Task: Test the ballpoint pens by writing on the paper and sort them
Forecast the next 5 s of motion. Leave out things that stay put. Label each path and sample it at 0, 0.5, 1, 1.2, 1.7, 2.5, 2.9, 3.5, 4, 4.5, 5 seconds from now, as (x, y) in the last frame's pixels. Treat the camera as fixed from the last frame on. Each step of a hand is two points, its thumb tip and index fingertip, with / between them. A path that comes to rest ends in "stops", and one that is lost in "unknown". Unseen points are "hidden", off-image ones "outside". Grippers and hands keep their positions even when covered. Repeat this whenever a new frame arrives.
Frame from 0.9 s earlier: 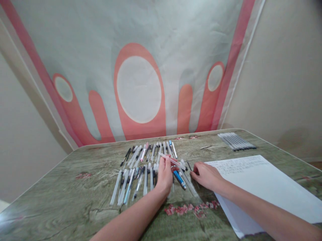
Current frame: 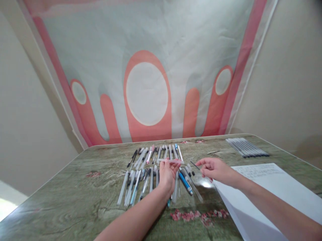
translucent white pen barrel: (171, 161) (170, 161) (171, 161) (172, 161) (184, 164) (178, 162) (178, 162) (179, 163) (180, 163) stops
small black pen end plug: hidden hidden hidden hidden hidden (194, 173) (195, 172) (196, 167) stops
left hand: (168, 159)/(169, 160) (167, 159)/(168, 160) (169, 159)/(169, 160) (170, 160)/(170, 159) (183, 163)/(183, 164) (176, 160)/(178, 162) (177, 160)/(177, 162) (177, 161)/(177, 163) (179, 161)/(178, 163) stops

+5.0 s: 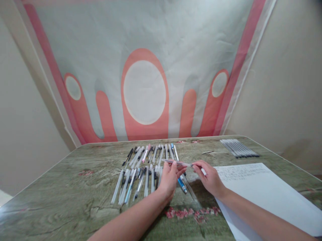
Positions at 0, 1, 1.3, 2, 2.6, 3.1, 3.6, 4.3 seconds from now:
right hand: (196, 168)/(193, 168) (197, 166)/(193, 172) (195, 167)/(193, 167) (197, 166)/(196, 175) (197, 166)/(195, 172) (196, 167)/(194, 170) (195, 168)/(193, 169) (195, 165)/(196, 176)

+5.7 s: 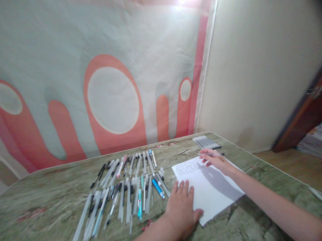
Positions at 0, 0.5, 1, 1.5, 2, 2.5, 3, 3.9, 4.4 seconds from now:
right hand: (201, 155)/(199, 154) (207, 157)/(206, 159) (209, 159)/(211, 163) stops

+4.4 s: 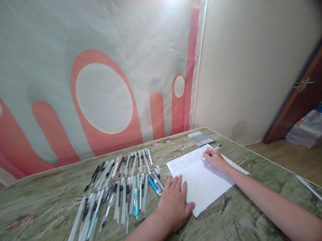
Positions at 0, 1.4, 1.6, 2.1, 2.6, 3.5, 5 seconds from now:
translucent white pen barrel: (211, 152) (193, 163) (174, 167) (166, 169) (168, 169) (166, 172) (168, 167)
small black pen end plug: (220, 145) (202, 172) (184, 176) (174, 176) (174, 177) (174, 182) hidden
clear pen cap: hidden hidden hidden (156, 174) (156, 174) (158, 173) (159, 164)
right hand: (205, 154)/(206, 157) (186, 164)/(183, 162) (169, 169)/(166, 169) (160, 171)/(157, 169) (161, 167)/(159, 167) (161, 172)/(159, 171) (163, 164)/(162, 161)

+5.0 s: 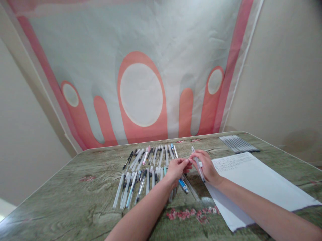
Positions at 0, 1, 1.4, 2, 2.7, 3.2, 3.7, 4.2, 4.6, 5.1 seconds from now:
translucent white pen barrel: (198, 164) (199, 166) (206, 162) (209, 159) (209, 159) (208, 160) (209, 159) (208, 159) (196, 167) (197, 164)
small black pen end plug: hidden hidden (221, 171) (227, 161) (227, 161) (226, 161) (227, 159) (226, 162) (217, 169) (206, 178)
clear pen cap: (188, 159) (188, 160) (187, 159) (189, 159) (189, 159) (189, 159) (190, 159) (189, 158) (178, 156) (179, 156)
left hand: (190, 160)/(191, 163) (190, 159)/(189, 162) (186, 157)/(186, 159) (186, 158)/(187, 158) (187, 158)/(187, 158) (188, 159)/(187, 159) (188, 159)/(188, 160) (187, 156)/(188, 159) (176, 153)/(179, 154) (180, 155)/(180, 155)
right hand: (192, 160)/(191, 157) (193, 160)/(192, 158) (197, 158)/(191, 153) (196, 156)/(196, 159) (196, 157)/(197, 159) (196, 157)/(196, 160) (196, 157)/(197, 160) (197, 155)/(196, 157) (190, 164)/(186, 157) (191, 161)/(187, 154)

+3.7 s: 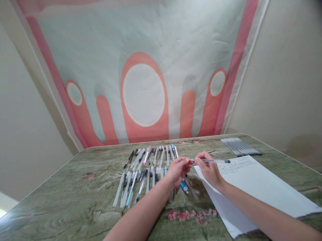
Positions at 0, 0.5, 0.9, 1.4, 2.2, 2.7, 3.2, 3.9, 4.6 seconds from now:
translucent white pen barrel: (210, 161) (209, 160) (196, 168) (198, 165) (198, 171) (196, 168) (188, 162) (187, 163) (184, 162)
small black pen end plug: (228, 161) (227, 164) (218, 171) (207, 179) (213, 184) (209, 181) hidden hidden hidden
clear pen cap: (191, 160) (190, 159) (179, 157) (180, 157) (183, 158) (184, 156) (177, 153) (178, 153) (174, 152)
left hand: (189, 160)/(189, 161) (188, 157)/(189, 160) (177, 154)/(179, 155) (181, 155)/(181, 156) (182, 156)/(180, 154) (187, 158)/(181, 153) (183, 155)/(175, 149) (184, 155)/(175, 150) (180, 154)/(172, 149)
right hand: (197, 158)/(198, 162) (198, 156)/(197, 159) (191, 165)/(187, 158) (192, 162)/(188, 155) (192, 168)/(191, 167) (191, 166)/(188, 165) (192, 168)/(186, 164) (192, 170)/(186, 165) (189, 170)/(182, 163)

